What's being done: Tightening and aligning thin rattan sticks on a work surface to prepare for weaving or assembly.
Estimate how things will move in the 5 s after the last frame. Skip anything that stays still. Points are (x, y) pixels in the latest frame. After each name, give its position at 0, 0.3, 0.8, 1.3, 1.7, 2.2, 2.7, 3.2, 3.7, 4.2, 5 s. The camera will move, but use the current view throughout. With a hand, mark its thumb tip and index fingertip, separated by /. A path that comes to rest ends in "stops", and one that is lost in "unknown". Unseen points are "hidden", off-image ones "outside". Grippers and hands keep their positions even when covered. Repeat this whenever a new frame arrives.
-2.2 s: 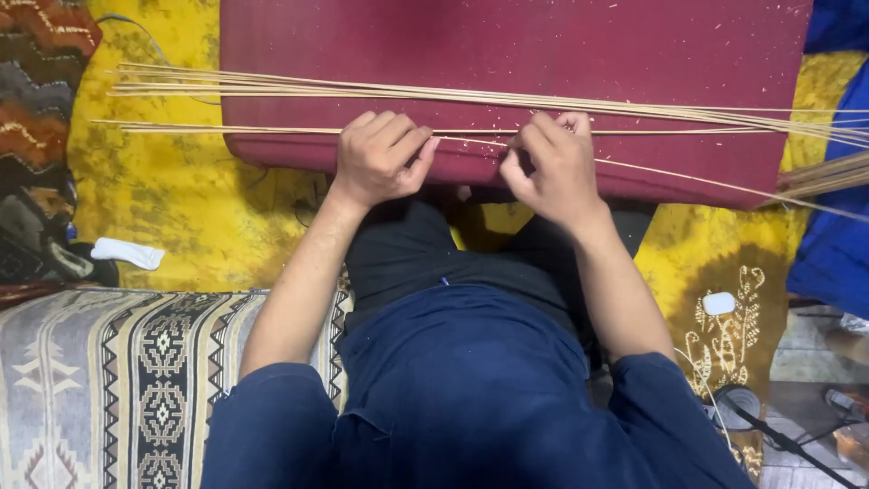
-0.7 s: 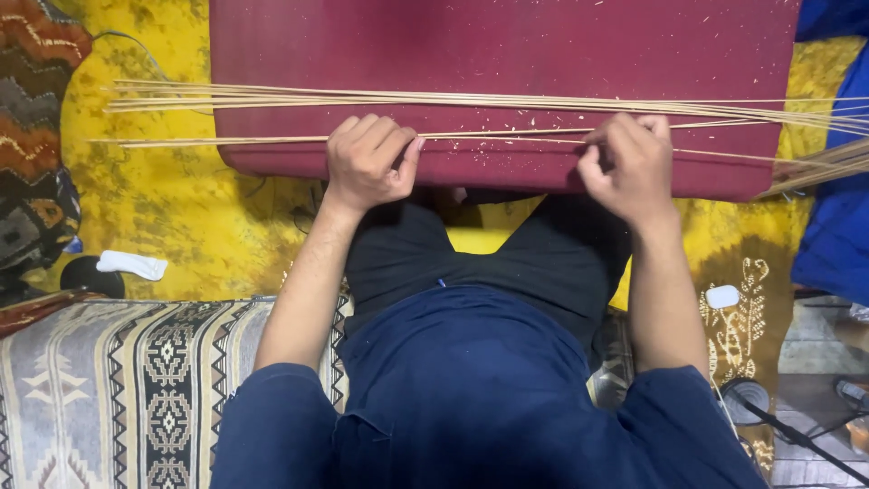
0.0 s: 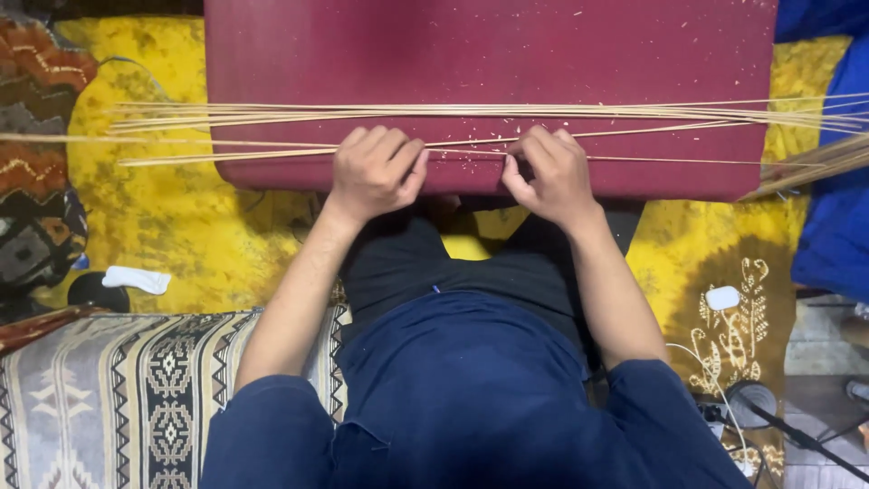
thin rattan stick: (401, 149) (393, 148) (389, 151) (394, 151) (396, 151) (398, 152) (406, 153) (382, 153) (399, 154) (448, 155) (453, 160)
left hand: (420, 147)/(416, 144) (454, 148)/(449, 145) (442, 150)/(446, 147) (454, 148)/(445, 147) (451, 147)/(446, 145) (447, 146)/(449, 145) (443, 145)/(451, 149) (433, 145)/(448, 151) (452, 152)/(460, 152) (458, 153)/(458, 149) (458, 157)/(456, 157)
right hand: (508, 156)/(510, 155) (505, 151)/(511, 154) (508, 156)/(511, 157) (508, 152)/(513, 155) (548, 147)/(546, 144) (568, 143)/(567, 141) (555, 143)/(556, 143) (521, 144)/(519, 146) (490, 155)/(490, 155) (557, 150)/(560, 149) (476, 158)/(478, 158)

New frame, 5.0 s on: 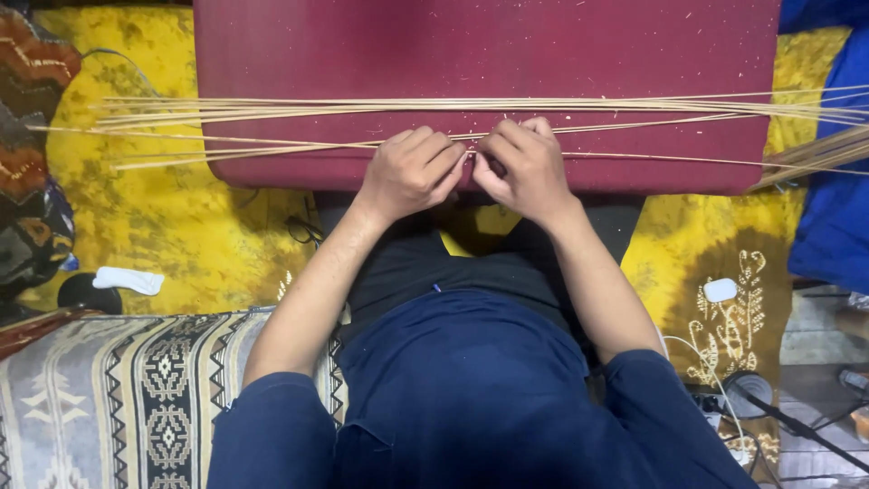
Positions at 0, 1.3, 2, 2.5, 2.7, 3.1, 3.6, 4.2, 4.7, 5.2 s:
thin rattan stick: (455, 152) (476, 154) (464, 158) (503, 159) (513, 157) (519, 156) stops
right hand: (478, 151)/(480, 151) (542, 158)/(543, 155) (483, 161)/(490, 161) (517, 160)/(525, 166) (513, 156)/(518, 154) (511, 156)/(515, 156) (517, 151)/(514, 154) (518, 153)/(516, 158) (521, 148)/(520, 156) (522, 149)/(528, 152)

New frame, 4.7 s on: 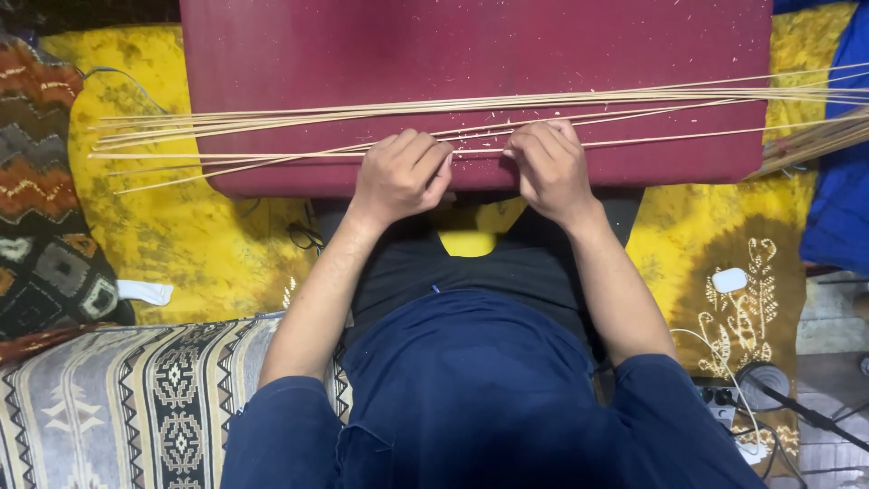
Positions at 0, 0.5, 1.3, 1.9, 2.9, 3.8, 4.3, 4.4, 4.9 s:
left hand: (446, 151)/(445, 147) (446, 152)/(444, 148) (448, 149)/(447, 147) (452, 152)/(447, 151) (453, 153)/(447, 154) (455, 155)/(448, 153) (462, 158)/(456, 154) (474, 159)/(468, 155) (476, 163)/(477, 160)
right hand: (509, 140)/(509, 149) (510, 141)/(516, 144) (509, 147)/(508, 148) (502, 151)/(508, 150) (510, 156)/(509, 157) (504, 155)/(512, 161) stops

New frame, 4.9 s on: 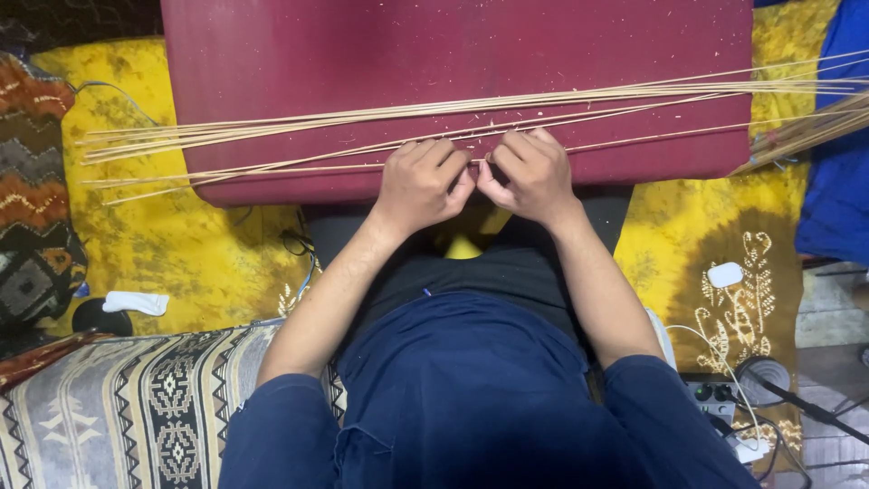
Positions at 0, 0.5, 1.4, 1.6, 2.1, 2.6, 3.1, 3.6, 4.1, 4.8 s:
thin rattan stick: (508, 158) (504, 158) (512, 154) (508, 156) (509, 152) (519, 166) (519, 162) (526, 159) (524, 169) (542, 152)
left hand: (461, 163)/(462, 160) (400, 174)/(402, 170) (434, 162)/(428, 164) (460, 159)/(452, 161) (377, 172)/(376, 168) (449, 178)/(446, 174) (418, 170)/(414, 172) (382, 168)/(388, 168) (429, 172)/(426, 175) (361, 166)/(369, 175)
right hand: (486, 158)/(498, 163) (488, 156)/(496, 162) (514, 151)/(519, 155) (502, 154)/(507, 159) (560, 149)/(569, 153) (482, 178)/(492, 171) (518, 163)/(522, 161) (564, 152)/(564, 150) (516, 166)/(513, 160) (548, 147)/(547, 142)

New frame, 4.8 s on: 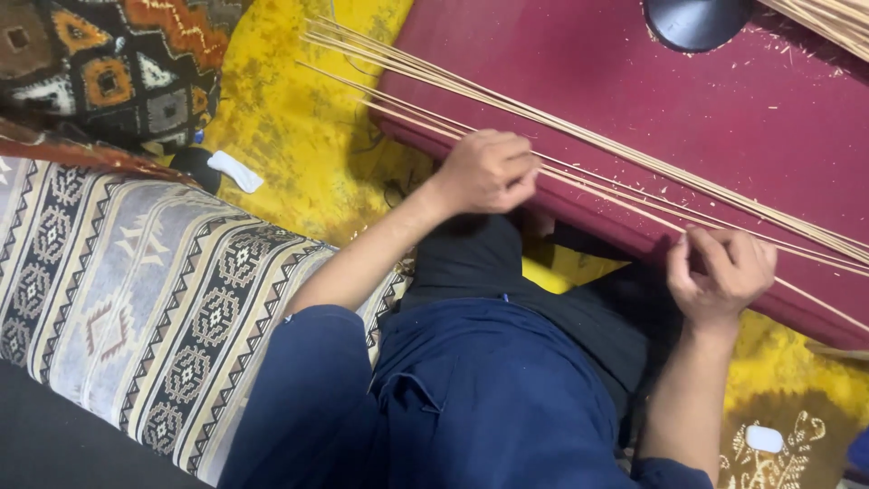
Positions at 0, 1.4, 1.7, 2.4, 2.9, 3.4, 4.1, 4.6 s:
thin rattan stick: (693, 235) (716, 217) (725, 209) (735, 216) (728, 219) (724, 215) (706, 196) (666, 141)
left hand: (524, 161)/(525, 172) (526, 137)/(534, 142) (508, 128)/(517, 131) (490, 123)/(498, 128) (508, 143)/(515, 143) (408, 96)/(415, 101) (433, 114)/(431, 125) (444, 143)/(441, 149)
right hand: (687, 235)/(691, 229) (700, 212)/(705, 207) (740, 211)/(740, 214) (750, 224)/(750, 221) (721, 223)/(725, 214) (747, 226)/(749, 222) (678, 192)/(677, 186) (505, 142)/(507, 134)

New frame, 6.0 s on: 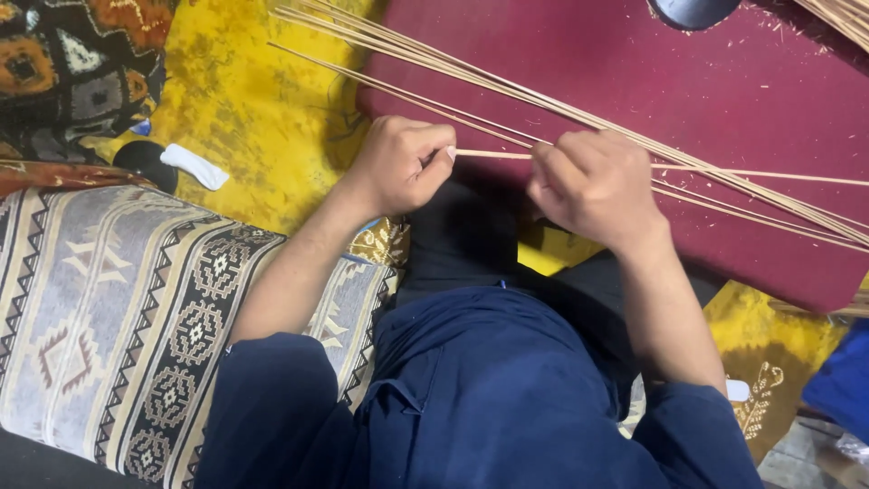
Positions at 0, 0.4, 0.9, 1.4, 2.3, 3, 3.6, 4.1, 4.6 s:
thin rattan stick: (713, 170) (711, 163) (715, 160) (715, 156) (731, 150) (735, 170) (748, 176) (712, 176) (729, 183)
left hand: (450, 152)/(436, 165) (441, 143)/(425, 159) (444, 149)/(429, 160) (443, 153)/(430, 162) (462, 160)/(452, 167) (470, 159)/(455, 170) (481, 164)/(465, 173) (435, 141)/(419, 154) (518, 165)/(519, 161)
right hand: (539, 160)/(545, 153) (553, 154)/(548, 151) (572, 153)/(571, 156) (573, 157)/(570, 157) (565, 161)/(568, 160) (563, 166)/(566, 161) (545, 170)/(551, 166) (572, 162)/(576, 159) (560, 169)/(563, 164)

